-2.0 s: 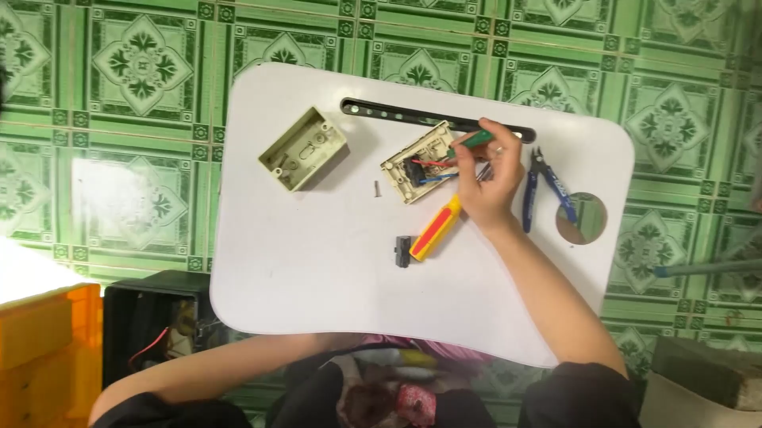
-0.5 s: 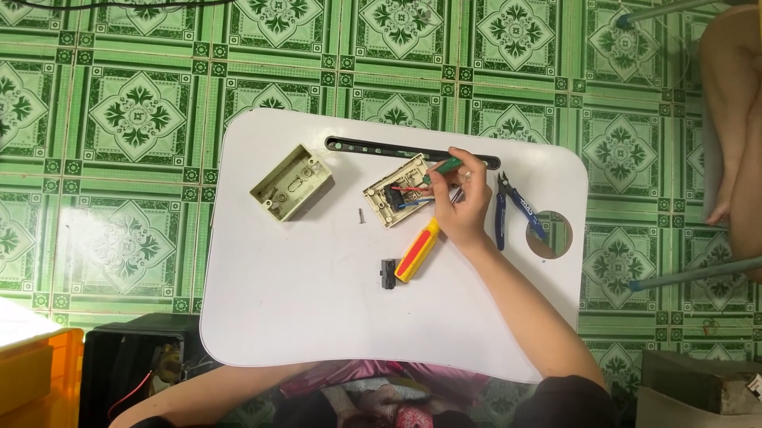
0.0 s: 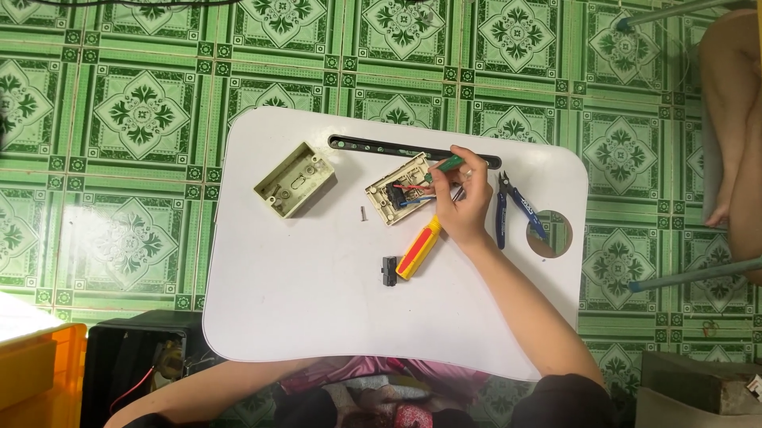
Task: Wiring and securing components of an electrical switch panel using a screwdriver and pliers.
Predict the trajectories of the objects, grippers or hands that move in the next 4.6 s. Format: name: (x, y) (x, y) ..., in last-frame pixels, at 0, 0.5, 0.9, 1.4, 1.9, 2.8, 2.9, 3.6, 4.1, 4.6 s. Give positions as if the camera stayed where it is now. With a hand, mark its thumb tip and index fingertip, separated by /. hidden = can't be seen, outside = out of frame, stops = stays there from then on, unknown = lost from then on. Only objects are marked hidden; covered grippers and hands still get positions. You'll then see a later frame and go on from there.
small green-handled screwdriver: (443, 166) (441, 168) (432, 180) (436, 174) (435, 166) (433, 168) (432, 169) (428, 223) (370, 242) (370, 242)
large yellow and red screwdriver: (433, 227) (433, 227) (433, 227) (433, 227) (433, 227) (433, 227) (433, 227) (433, 227) (436, 235) (496, 262)
cream switch panel with red and blue wires: (404, 189) (404, 189) (402, 188) (412, 180) (413, 180) (413, 182) (411, 182) (418, 184) stops
right hand: (436, 171)/(453, 148) (432, 173)/(450, 151) (425, 179)/(441, 161) (434, 176)/(449, 155) (432, 172)/(452, 146) (432, 173)/(449, 148) (432, 173)/(449, 147) (435, 223)/(454, 204) (435, 246)/(411, 239) (467, 242)/(471, 239)

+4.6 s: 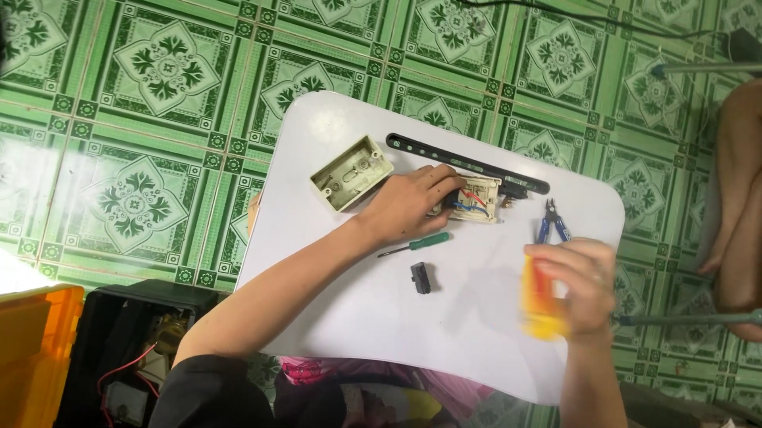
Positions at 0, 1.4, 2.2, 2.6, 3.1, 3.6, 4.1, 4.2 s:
large yellow and red screwdriver: (542, 285) (573, 215) (537, 224) (527, 223) (534, 225) (573, 235) (522, 213) (518, 212)
left hand: (450, 211)/(459, 185) (457, 220)/(450, 189) (459, 195)/(465, 193) (457, 197)/(459, 196) (460, 203)/(461, 197) (448, 213)/(459, 186) stops
right hand: (522, 262)/(533, 260) (563, 217)/(597, 194) (544, 225)/(568, 212) (534, 227)/(556, 213) (536, 229)/(562, 216) (573, 235)/(629, 211) (505, 212)/(561, 183) (501, 211)/(555, 181)

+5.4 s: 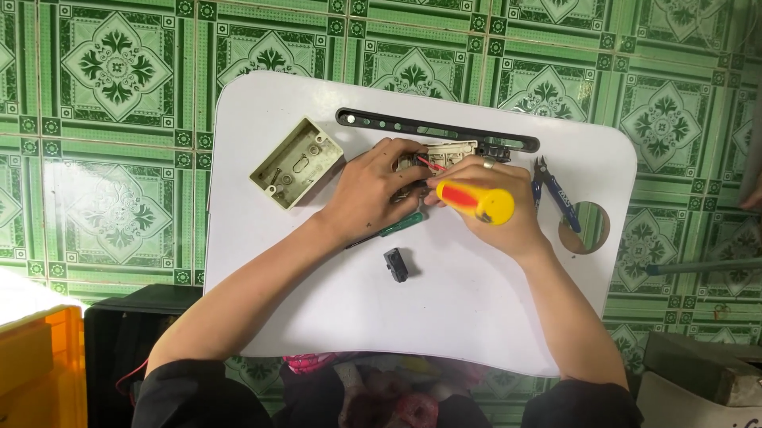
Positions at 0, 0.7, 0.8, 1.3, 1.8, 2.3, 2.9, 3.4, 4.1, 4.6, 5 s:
large yellow and red screwdriver: (458, 195) (463, 185) (460, 192) (456, 188) (452, 185) (460, 185) (463, 185) (470, 188) (458, 189) (639, 305) (610, 312)
white lap table: (417, 226) (417, 226) (417, 226) (417, 226) (417, 226) (417, 226) (417, 226) (417, 226) (417, 226) (417, 226) (404, 245)
left hand: (421, 188)/(427, 178) (426, 188)/(429, 177) (425, 189)/(427, 179) (426, 192)/(427, 183) (423, 193)/(427, 184) (420, 191)/(420, 180) (415, 187)/(414, 178) (418, 187)/(418, 176) (419, 195)/(424, 182) (398, 228)/(396, 204) (229, 214)/(219, 186)
right hand: (438, 198)/(435, 191) (437, 195)/(436, 185) (437, 197)/(439, 197) (432, 196)/(446, 186) (430, 197)/(441, 192) (435, 191)/(436, 188) (425, 190)/(431, 185) (435, 187)/(435, 184) (424, 190)/(445, 196) (650, 254)/(657, 266) (574, 284)/(581, 305)

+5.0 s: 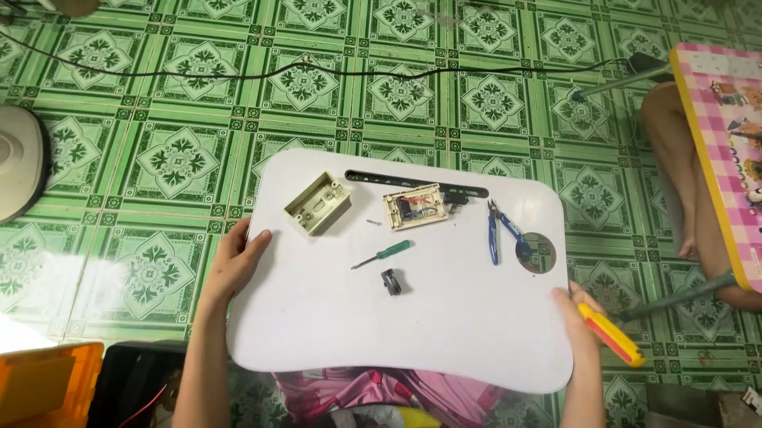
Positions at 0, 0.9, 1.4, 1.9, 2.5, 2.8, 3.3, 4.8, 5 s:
large yellow and red screwdriver: (595, 319) (681, 348) (624, 309) (614, 298) (618, 298) (626, 267) (500, 204) (538, 229) (537, 203)
white lap table: (404, 264) (427, 292) (426, 255) (419, 247) (413, 245) stops
left hand: (267, 235)/(258, 221) (224, 270)/(225, 255) (270, 231)/(259, 221) (275, 235)/(265, 221) (278, 240)/(276, 236) (416, 217)/(414, 178) (410, 209)/(419, 175) (394, 201)/(408, 174) (399, 215)/(416, 176)
right hand: (559, 299)/(570, 317) (633, 322)/(651, 349) (582, 286)/(598, 306) (575, 280)/(591, 298) (600, 266)/(602, 287) (598, 224)/(587, 230) (467, 187)/(475, 190) (520, 195)/(523, 196) (501, 196)/(503, 197)

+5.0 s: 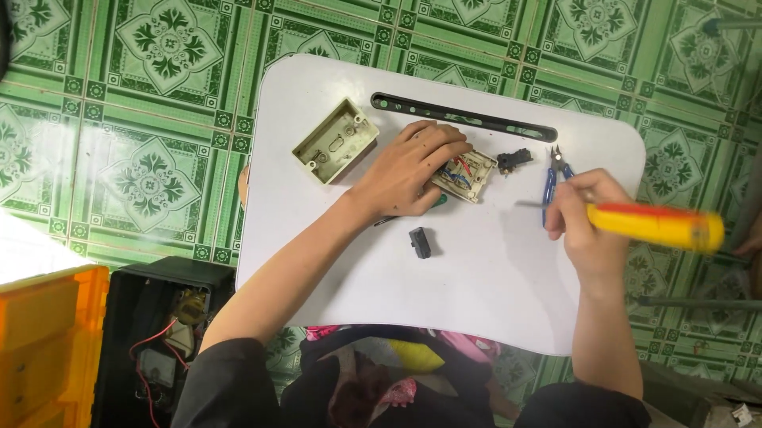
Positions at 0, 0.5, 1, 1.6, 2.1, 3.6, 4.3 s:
large yellow and red screwdriver: (617, 218) (514, 262) (499, 267) stops
black socket module with metal terminals: (513, 160) (513, 160) (514, 168) (534, 196) (533, 206) (525, 215) (529, 217)
left hand: (432, 188)/(467, 145) (436, 185)/(472, 144) (442, 188)/(476, 149) (458, 226)/(469, 165) (539, 229)/(545, 216) (541, 228)/(540, 228) (527, 221)/(534, 215)
right hand: (569, 191)/(570, 193) (506, 268)/(518, 261) (512, 190)/(519, 161) (517, 202)/(522, 181) (514, 210)/(519, 193) (513, 215)/(504, 199) (522, 209)/(508, 195)

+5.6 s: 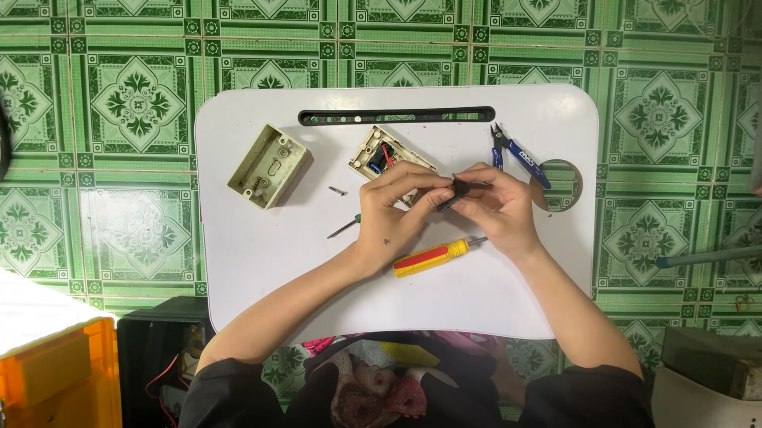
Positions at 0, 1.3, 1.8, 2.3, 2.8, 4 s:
cream switch panel with red and blue wires: (391, 162) (391, 162) (391, 162) (391, 162) (391, 162) (409, 172)
black socket module with metal terminals: (455, 190) (465, 186) (460, 192) (454, 197) (468, 187) (466, 176)
right hand: (455, 202)/(457, 179) (468, 195)/(471, 169) (465, 201)/(466, 177) (464, 208)/(459, 179) (472, 196)/(471, 171) (465, 185)/(466, 170)

